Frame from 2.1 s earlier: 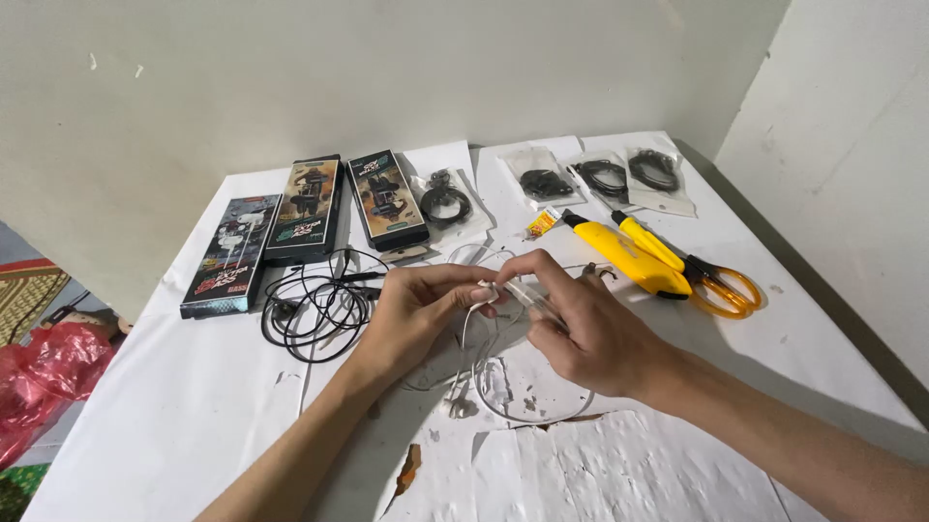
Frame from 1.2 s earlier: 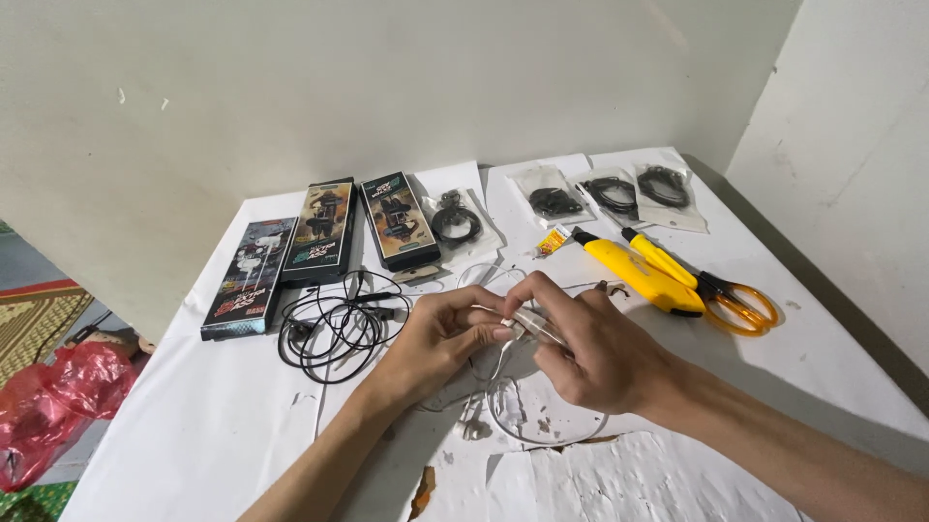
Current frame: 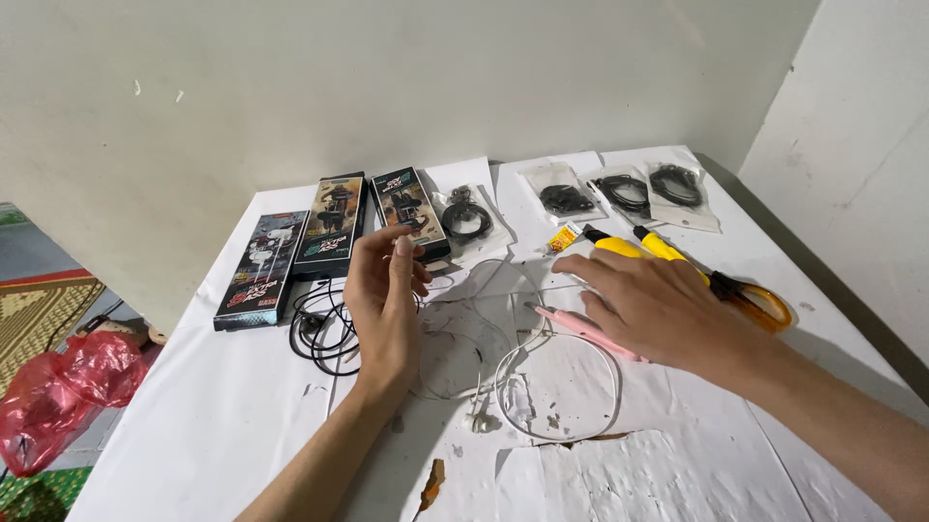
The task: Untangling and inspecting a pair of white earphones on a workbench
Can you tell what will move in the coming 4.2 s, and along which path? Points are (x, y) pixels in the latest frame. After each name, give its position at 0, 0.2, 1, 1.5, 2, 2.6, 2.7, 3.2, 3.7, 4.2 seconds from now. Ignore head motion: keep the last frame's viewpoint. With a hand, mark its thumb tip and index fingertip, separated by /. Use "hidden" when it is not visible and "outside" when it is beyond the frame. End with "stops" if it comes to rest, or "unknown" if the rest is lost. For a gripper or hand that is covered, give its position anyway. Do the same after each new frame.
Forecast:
pink craft knife: (589, 334) (582, 329) (538, 329) (557, 311) (574, 313) (551, 306) stops
left hand: (401, 243)/(411, 230) (407, 246)/(415, 233) (450, 252)/(447, 248) (477, 272)/(468, 254) (506, 294)/(502, 269) (509, 300)/(508, 284) (508, 301)/(507, 284) (515, 308)/(518, 291) (514, 304)/(519, 285) (505, 302)/(510, 283)
right hand: (588, 291)/(561, 270) (562, 298)/(564, 282) (541, 289)/(517, 316) (540, 297)/(528, 325) (560, 285)/(533, 315) (533, 306)/(516, 290) (533, 305)/(518, 298) (529, 301)/(519, 310) (531, 299)/(525, 310) (529, 302)/(536, 315)

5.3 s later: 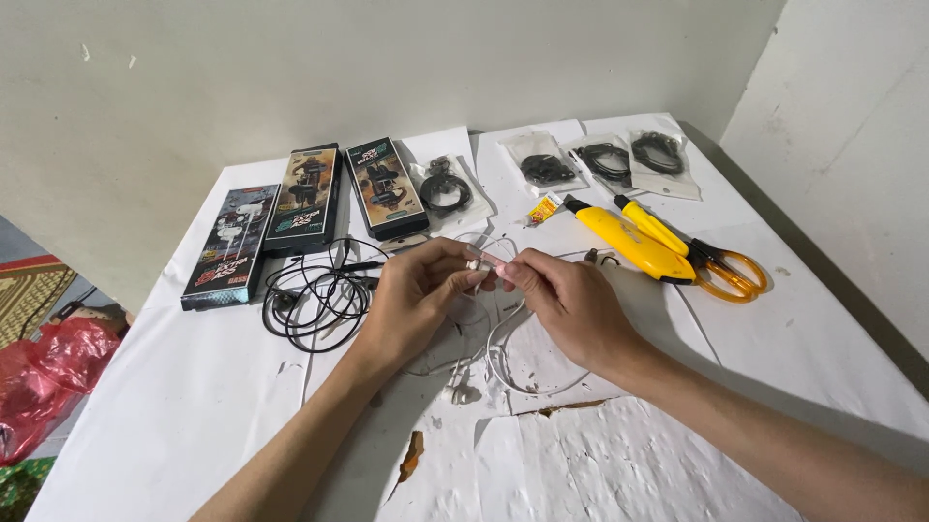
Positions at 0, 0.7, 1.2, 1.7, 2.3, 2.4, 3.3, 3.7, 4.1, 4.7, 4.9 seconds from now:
left hand: (486, 272)/(489, 259) (472, 262)/(475, 256) (467, 257)/(469, 269) (475, 260)/(482, 263) (493, 282)/(483, 262) (487, 277)/(482, 263) (492, 277)/(493, 258) (479, 272)/(477, 249) (479, 272)/(478, 255) (477, 265)/(478, 251) (479, 264)/(476, 253)
right hand: (511, 264)/(509, 295) (521, 257)/(514, 292) (518, 258)/(511, 291) (513, 263)/(510, 291) (506, 264)/(511, 315) (510, 265)/(510, 311) (496, 276)/(496, 271) (512, 266)/(499, 258) (505, 273)/(495, 272) stops

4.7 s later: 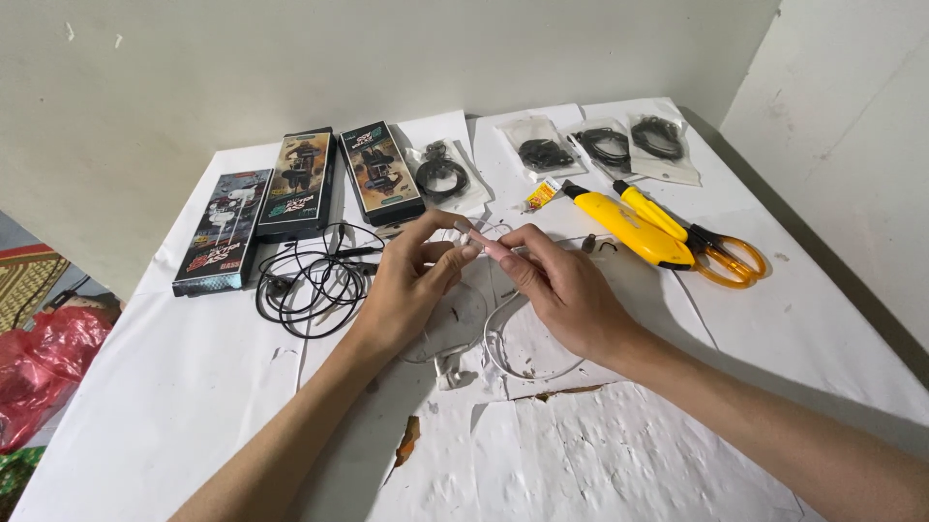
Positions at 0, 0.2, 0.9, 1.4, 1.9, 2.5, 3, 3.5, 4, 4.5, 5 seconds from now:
right hand: (505, 257)/(495, 255) (502, 254)/(495, 255) (506, 256)/(502, 279) (503, 255)/(504, 285) (498, 258)/(498, 285) (498, 259)/(495, 287) (499, 260)/(498, 287) (500, 258)/(500, 282) (500, 257)/(501, 286) (498, 260)/(490, 281) (497, 261)/(493, 282)

